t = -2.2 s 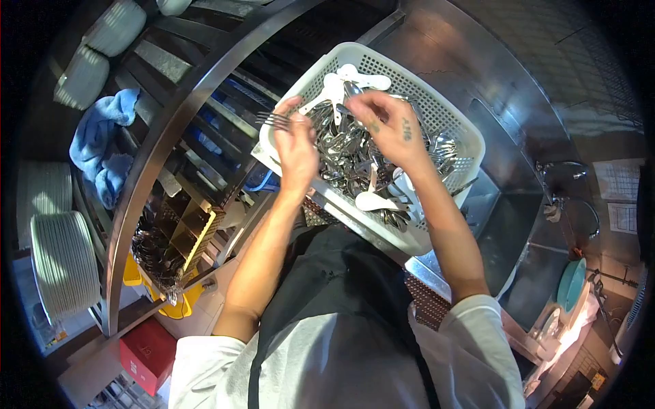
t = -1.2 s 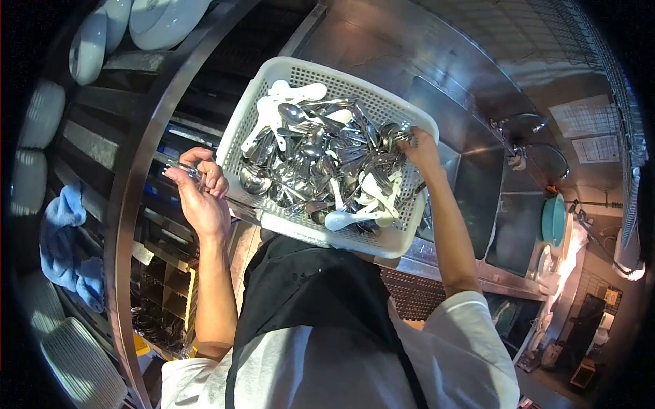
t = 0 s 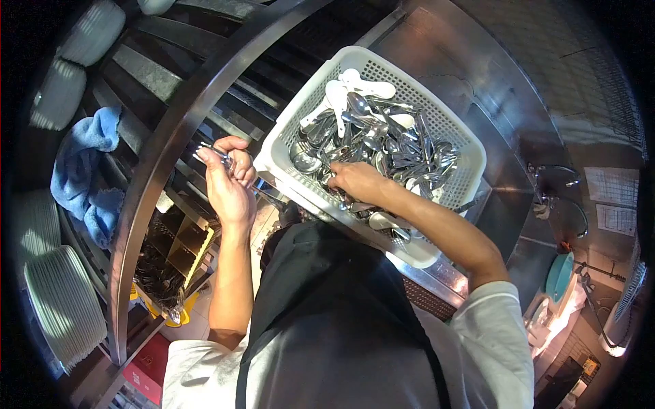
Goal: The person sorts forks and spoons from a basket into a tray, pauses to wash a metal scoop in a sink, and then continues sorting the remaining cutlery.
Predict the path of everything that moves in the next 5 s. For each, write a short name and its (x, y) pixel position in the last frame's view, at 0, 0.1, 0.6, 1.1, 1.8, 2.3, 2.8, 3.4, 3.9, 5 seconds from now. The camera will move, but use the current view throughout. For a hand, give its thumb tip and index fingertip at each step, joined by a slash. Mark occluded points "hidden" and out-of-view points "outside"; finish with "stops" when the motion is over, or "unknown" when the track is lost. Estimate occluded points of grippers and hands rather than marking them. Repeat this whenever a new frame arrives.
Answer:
bunch of metal forks: (223, 152) (221, 155) (220, 162) (239, 144) (344, 103) (338, 106) (338, 106) (338, 106) hidden hidden
metal spoon: (358, 103) (358, 103) (358, 103) (359, 102) (367, 113) (277, 79) (268, 102) hidden hidden hidden
bunch of white soup spoons: (339, 94) (339, 94) (339, 94) (339, 94) (339, 94) (339, 94) (339, 94) (339, 94) (345, 90) (324, 86)
right hand: (344, 187)/(337, 185) (343, 190)/(340, 188) (349, 196)/(345, 191) (369, 104)/(371, 98) (383, 106)/(380, 101) (370, 144)/(377, 131) (355, 175)/(359, 163) (381, 93)/(391, 87) (397, 87)/(397, 77) (339, 84)/(337, 71)

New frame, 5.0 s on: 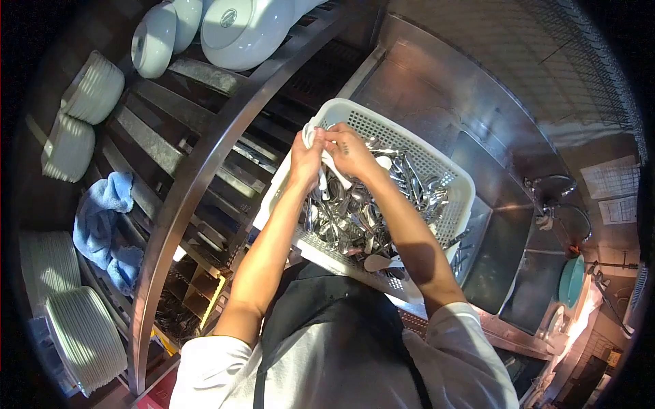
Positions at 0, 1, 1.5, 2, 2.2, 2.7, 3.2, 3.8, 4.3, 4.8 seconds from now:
bunch of white soup spoons: (313, 140) (305, 156) (281, 162) (294, 167) (300, 164) (297, 166) (311, 165) (317, 164) (326, 169) (379, 190)
left hand: (320, 129)/(318, 128) (319, 150)/(313, 152) (288, 142)/(287, 147) (306, 153)/(301, 152) (312, 148)/(305, 149) (309, 150)/(302, 148) (323, 152)/(320, 144) (328, 149)/(325, 140) (339, 155)/(337, 148) (391, 181)/(399, 169)
right hand: (322, 144)/(320, 131) (344, 139)/(340, 145) (339, 138)/(336, 134) (327, 150)/(324, 141) (330, 133)/(334, 129) (331, 144)/(334, 139) (313, 136)/(313, 131) (328, 135)/(329, 131) (382, 163)/(386, 158) (395, 182)/(397, 163)

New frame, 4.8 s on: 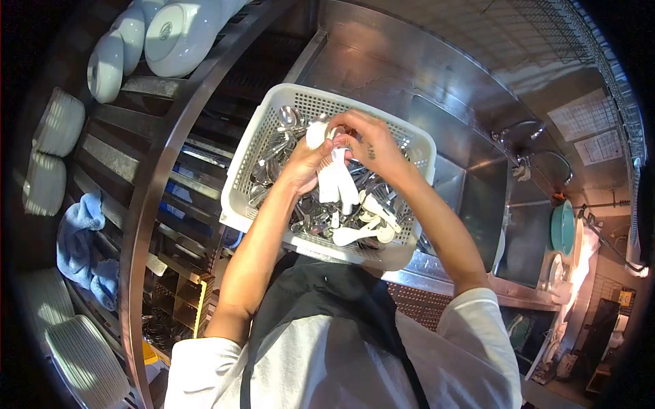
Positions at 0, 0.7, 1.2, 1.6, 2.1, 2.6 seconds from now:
bunch of white soup spoons: (327, 158) (314, 181) (308, 183) (313, 184) (296, 234) (244, 312)
white soup spoon: (375, 206) (380, 199) (323, 185) hidden hidden hidden
white soup spoon: (347, 236) (347, 236) (347, 235) (367, 184) hidden hidden
left hand: (330, 141)/(342, 132) (329, 169)/(322, 156) (320, 167)/(319, 160) (323, 169)/(326, 162) (316, 230)/(286, 208) (253, 322)/(215, 291)
right hand: (336, 142)/(334, 123) (393, 214)/(393, 205) (352, 222)/(351, 212) (360, 183)/(366, 178) (311, 226)/(306, 203) (267, 328)/(269, 325)

